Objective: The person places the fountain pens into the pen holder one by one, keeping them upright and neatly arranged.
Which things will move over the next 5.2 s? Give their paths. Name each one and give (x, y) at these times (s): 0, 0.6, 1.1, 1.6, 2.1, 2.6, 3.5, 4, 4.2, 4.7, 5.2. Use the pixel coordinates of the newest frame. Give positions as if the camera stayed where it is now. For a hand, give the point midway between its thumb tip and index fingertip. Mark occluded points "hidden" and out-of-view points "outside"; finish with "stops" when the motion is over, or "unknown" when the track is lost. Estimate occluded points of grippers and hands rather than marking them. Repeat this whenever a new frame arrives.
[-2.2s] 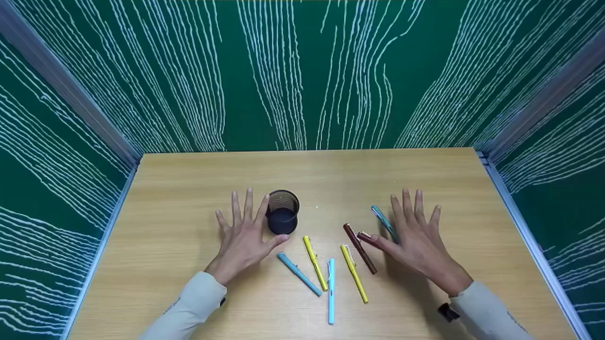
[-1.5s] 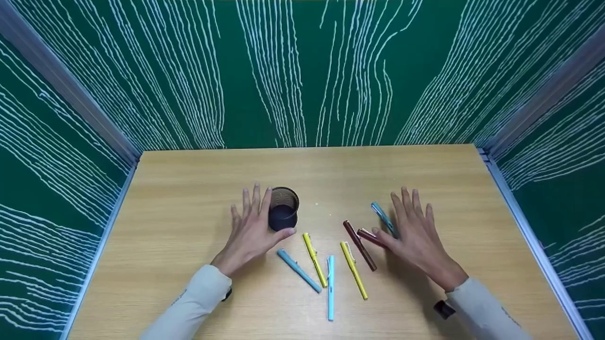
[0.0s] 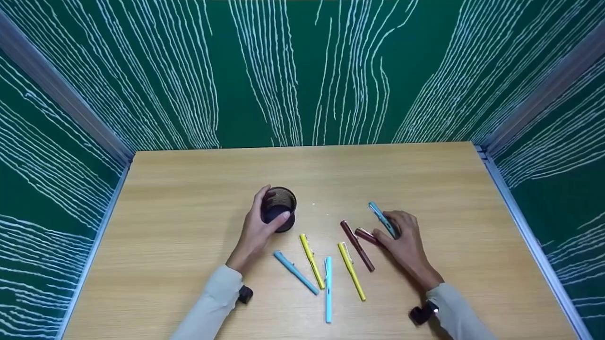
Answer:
light blue fountain pen: (384, 220) (385, 221) (384, 220) (384, 221) (385, 220) (385, 217) (385, 211) (365, 207) (360, 206) (343, 198) (325, 196)
right hand: (391, 221) (390, 218) (390, 217) (391, 218) (392, 216) (396, 215) (395, 210) (376, 206) (370, 205) (355, 198) (335, 192)

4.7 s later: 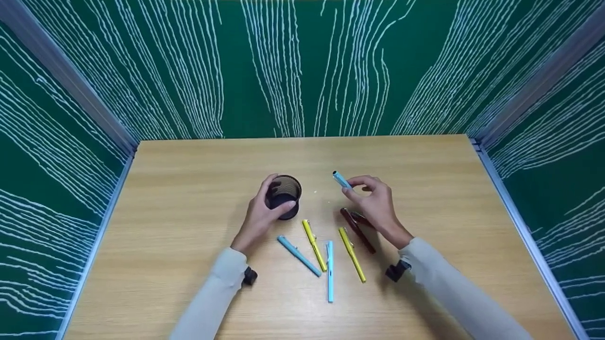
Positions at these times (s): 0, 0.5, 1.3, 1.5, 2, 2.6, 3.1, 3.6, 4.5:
light blue fountain pen: (345, 184) (328, 181) (310, 171) (306, 171) (298, 172) (286, 192) (286, 194) stops
right hand: (356, 185) (337, 178) (320, 165) (316, 165) (309, 168) (300, 189) (300, 193) (310, 189) (349, 197)

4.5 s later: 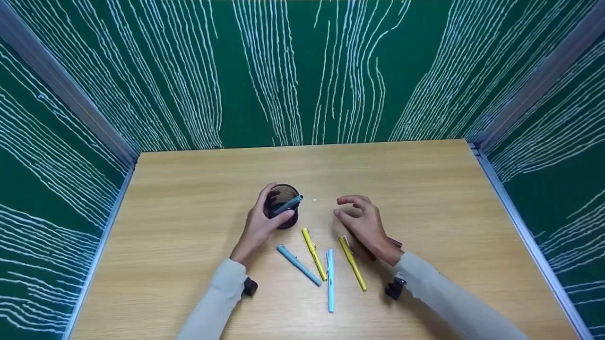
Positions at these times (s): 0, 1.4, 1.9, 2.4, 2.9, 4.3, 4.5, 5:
dark red fountain pen: (396, 243) (372, 229) (373, 230) (374, 230) (374, 230) (366, 208) (364, 208) (358, 204)
right hand: (348, 204) (378, 224) (380, 228) (379, 228) (379, 228) (372, 206) (371, 204) (366, 198)

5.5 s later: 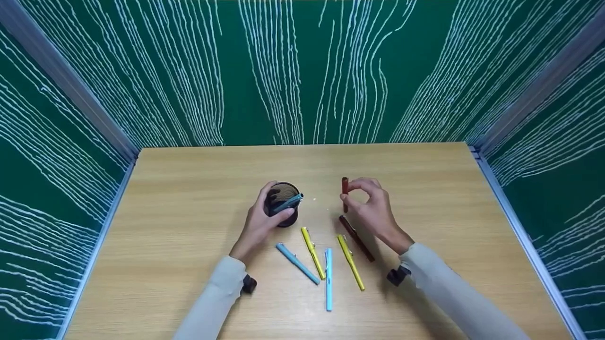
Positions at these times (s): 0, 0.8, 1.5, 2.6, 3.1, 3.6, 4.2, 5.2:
dark red fountain pen: (345, 195) (324, 183) (306, 179) (292, 191) (295, 194) (295, 197) (289, 199) (289, 199)
dark red fountain pen: (357, 238) (357, 238) (357, 238) hidden hidden hidden hidden (347, 226)
right hand: (355, 191) (333, 178) (316, 175) (302, 187) (306, 192) (310, 193) (328, 204) (357, 219)

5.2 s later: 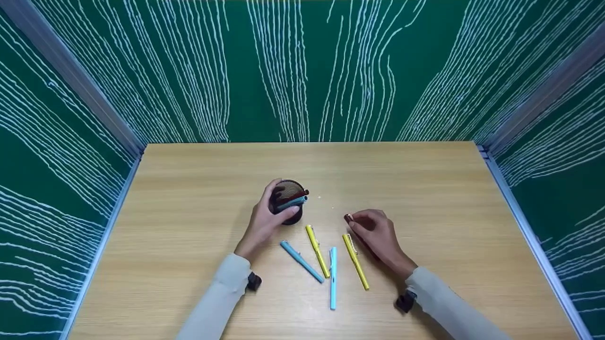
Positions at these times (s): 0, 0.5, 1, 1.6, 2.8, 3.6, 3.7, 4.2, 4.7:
dark red fountain pen: (353, 225) (357, 230) (359, 232) (359, 232) (359, 229) (350, 213) (349, 212) (346, 211) (339, 202)
right hand: (363, 218) (367, 224) (366, 230) (365, 231) (366, 227) (360, 213) (359, 212) (354, 207) (350, 198)

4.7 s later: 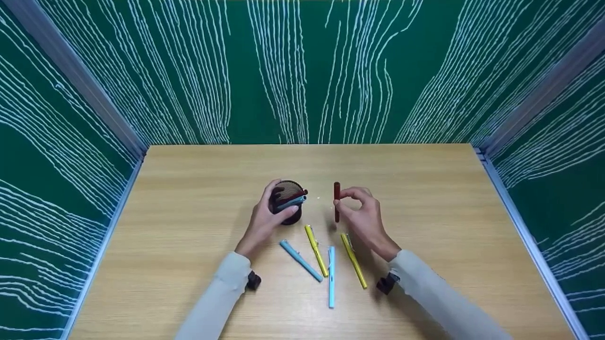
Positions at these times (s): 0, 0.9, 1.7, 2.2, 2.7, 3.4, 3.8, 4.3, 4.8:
dark red fountain pen: (337, 202) (319, 191) (307, 184) (303, 180) (300, 193) (295, 197) stops
right hand: (348, 198) (331, 185) (318, 177) (316, 174) (312, 188) (314, 194) (321, 200) (333, 211) (346, 219)

